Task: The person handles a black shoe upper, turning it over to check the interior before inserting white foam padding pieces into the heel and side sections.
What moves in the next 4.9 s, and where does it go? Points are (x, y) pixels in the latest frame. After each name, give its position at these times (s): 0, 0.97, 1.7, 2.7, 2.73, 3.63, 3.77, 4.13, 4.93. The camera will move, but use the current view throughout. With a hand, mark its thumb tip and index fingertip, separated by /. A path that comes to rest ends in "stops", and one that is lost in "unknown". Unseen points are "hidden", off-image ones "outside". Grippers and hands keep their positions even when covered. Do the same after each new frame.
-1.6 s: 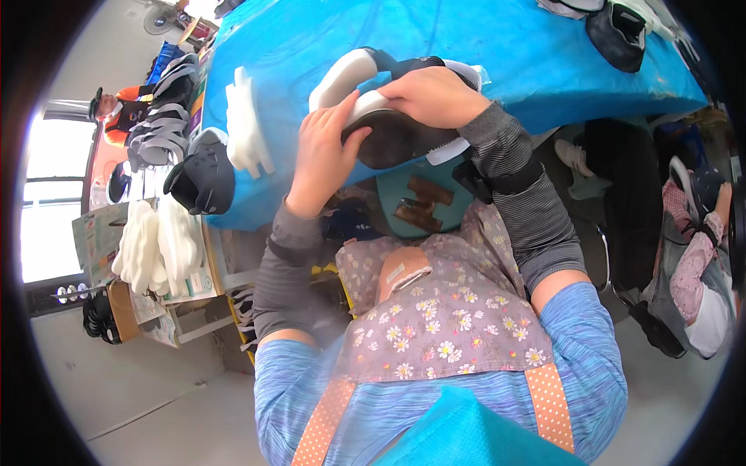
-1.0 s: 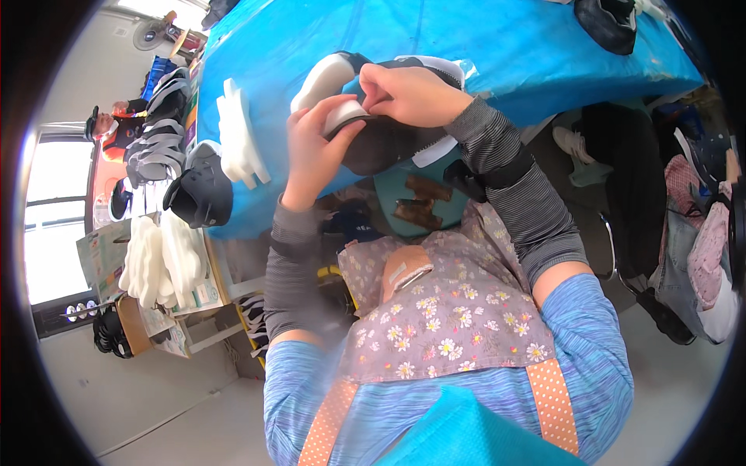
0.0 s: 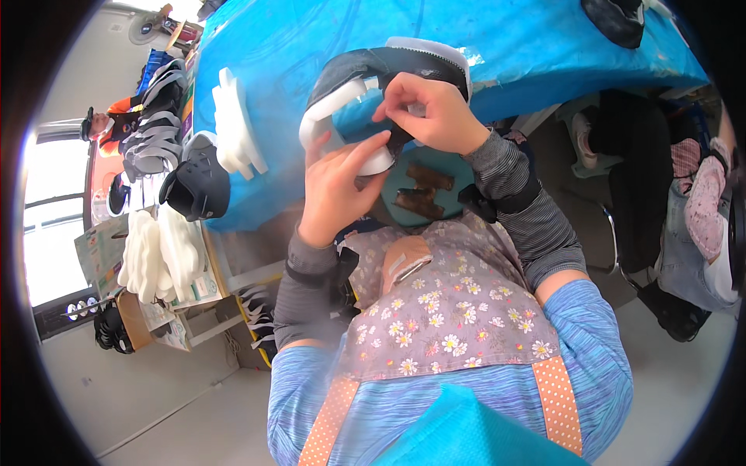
black shoe upper: (390, 79) (406, 96) (394, 96) (391, 122) (393, 126) (456, 92) (474, 95) (469, 160) (453, 249)
white foam padding piece: (317, 119) (309, 133) (289, 127) hidden hidden hidden hidden (396, 77) (405, 182)
left hand: (381, 171)/(387, 144) (369, 167)/(364, 157) (320, 176)/(303, 154) (241, 153)/(244, 151) (229, 159)/(231, 156) (246, 165)/(267, 162) (286, 150)/(299, 141) (305, 164)/(324, 164) (393, 240)/(391, 248)
right hand: (391, 110)/(394, 106) (448, 66)/(453, 56) (453, 63)/(434, 53) (560, 115)/(540, 98) (575, 119)/(556, 102) (605, 97)/(587, 74) (602, 93)/(583, 72) (565, 96)/(546, 86) (476, 250)/(467, 234)

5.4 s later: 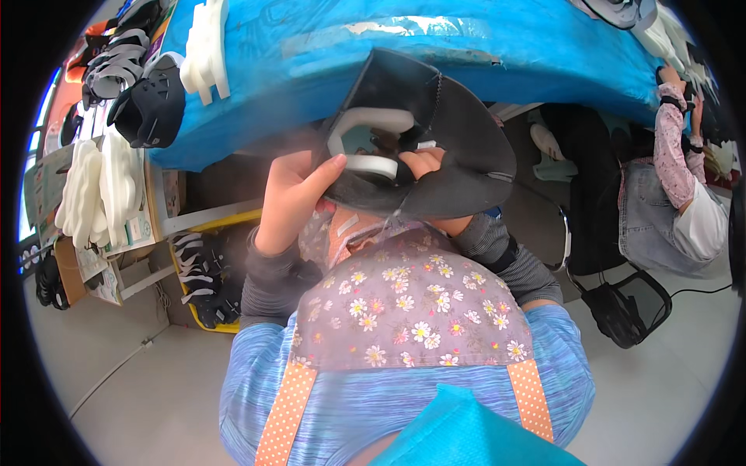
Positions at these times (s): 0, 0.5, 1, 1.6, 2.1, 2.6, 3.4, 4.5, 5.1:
black shoe upper: (420, 142) (392, 122) (375, 135) (378, 150) (381, 145) (391, 157) (401, 137) (395, 144) (401, 144)
left hand: (337, 159)/(341, 175) (349, 185)/(343, 151) (351, 141)/(358, 126) (379, 115)/(359, 121) (374, 105)/(348, 115) (367, 136)/(373, 129) (374, 121)/(346, 136) (361, 129)/(341, 142) (350, 146)/(368, 131)
right hand: (406, 182)/(403, 158) (393, 177)/(389, 146) (375, 153)/(384, 135) (379, 120)/(388, 132) (370, 121)/(393, 136) (441, 143)/(453, 159) (415, 172)/(402, 151) (408, 176)/(398, 160) (417, 167)/(399, 147)

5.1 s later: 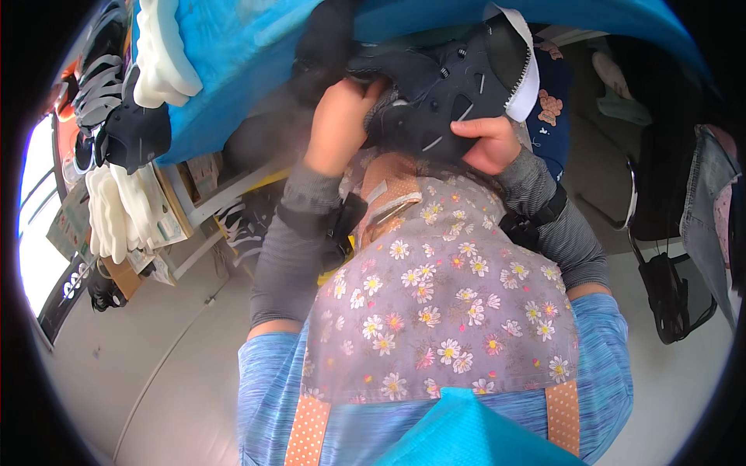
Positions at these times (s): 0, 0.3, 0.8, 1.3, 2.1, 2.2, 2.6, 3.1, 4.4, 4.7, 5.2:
black shoe upper: (431, 91) (425, 89) (426, 83) (429, 81) (419, 80) (417, 83) (420, 85) (419, 88) (419, 75) (419, 73) (388, 93)
left hand: (367, 100)/(386, 78) (366, 109)/(383, 86) (398, 100)/(406, 71) (386, 109)/(398, 77) (389, 97)/(406, 71) (392, 95)/(411, 73) (405, 94)/(417, 73) (404, 91)/(416, 77) (396, 69)/(410, 63) (368, 69)/(383, 66) (323, 106)/(328, 93)
right hand: (456, 123)/(430, 96) (454, 117)/(430, 96) (449, 112)/(426, 94) (454, 107)/(429, 92) (455, 90)/(426, 88) (455, 90)/(424, 89) (459, 86)/(428, 84) (455, 81)/(422, 83) (466, 107)/(435, 83) (451, 111)/(433, 84) (456, 107)/(433, 80)

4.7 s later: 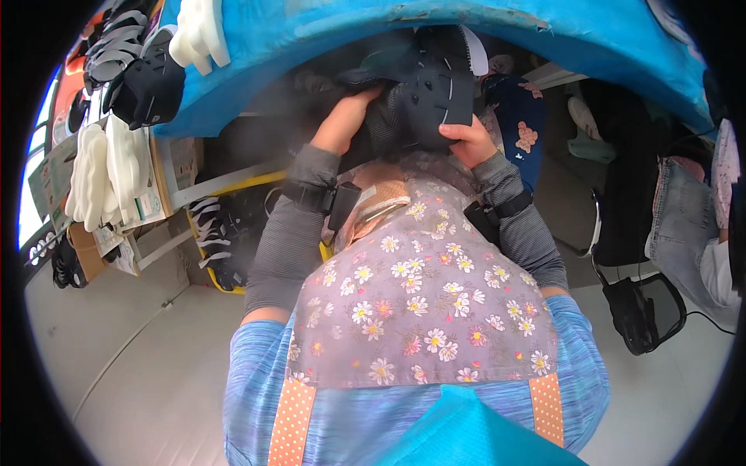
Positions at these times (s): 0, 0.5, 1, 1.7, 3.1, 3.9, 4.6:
black shoe upper: (420, 93) (390, 106) (389, 88) (408, 99) (406, 106) (409, 104) (413, 106)
left hand: (378, 82)/(389, 84) (333, 107)/(338, 97) (368, 59)/(347, 74) (387, 65)/(385, 68) (376, 77)/(371, 80) (376, 72)/(370, 76) (398, 84)/(404, 77)
right hand: (443, 128)/(430, 105) (447, 127)/(429, 103) (442, 121)/(430, 89) (439, 113)/(422, 95) (441, 105)/(418, 95) (432, 119)/(418, 96) (427, 120)/(413, 103)

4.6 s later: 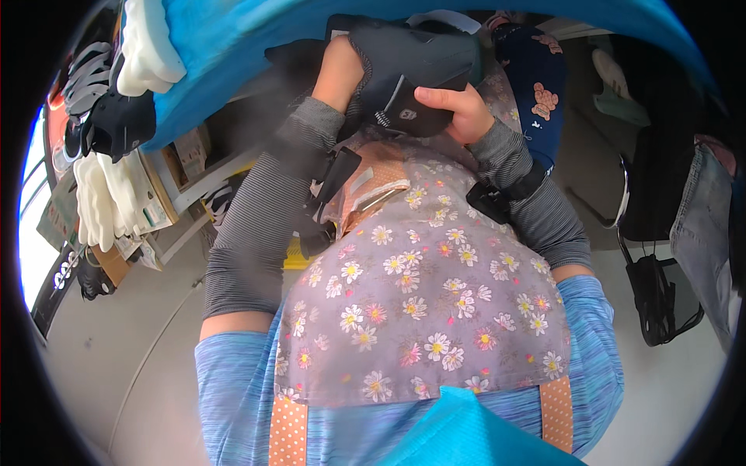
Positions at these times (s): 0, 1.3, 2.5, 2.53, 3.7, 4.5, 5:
black shoe upper: (402, 76) (397, 67) (389, 65) (397, 67) (388, 86) stops
left hand: (383, 51)/(390, 42) (366, 36)/(375, 34) (336, 30)/(324, 23) (345, 28)/(334, 20) (349, 24)/(347, 11) (348, 13)/(347, 6) (338, 12)/(335, 25)

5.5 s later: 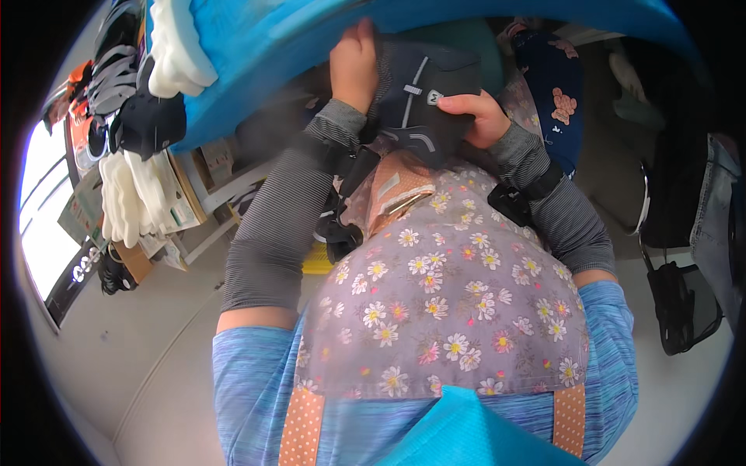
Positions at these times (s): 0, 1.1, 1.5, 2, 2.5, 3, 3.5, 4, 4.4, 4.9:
black shoe upper: (420, 96) (417, 90) (401, 87) (385, 94) (411, 90) (421, 86) (419, 85) (425, 82) (420, 90) (427, 88)
left hand: (366, 21)/(367, 31) (347, 30)/(352, 39) (317, 36)/(329, 65) (356, 133)/(358, 126) (354, 28)/(343, 39) (376, 29)/(374, 38) (373, 23)/(370, 40) (370, 30)/(376, 41) (369, 26)/(371, 37) (375, 28)/(383, 38)
right hand: (443, 100)/(422, 91) (431, 136)/(415, 113) (435, 120)/(421, 97) (456, 117)/(436, 93) (469, 118)/(443, 84) (481, 103)/(448, 86) (482, 84)/(445, 72) (468, 82)/(436, 72) (480, 77)/(440, 71) (475, 81)/(439, 75)

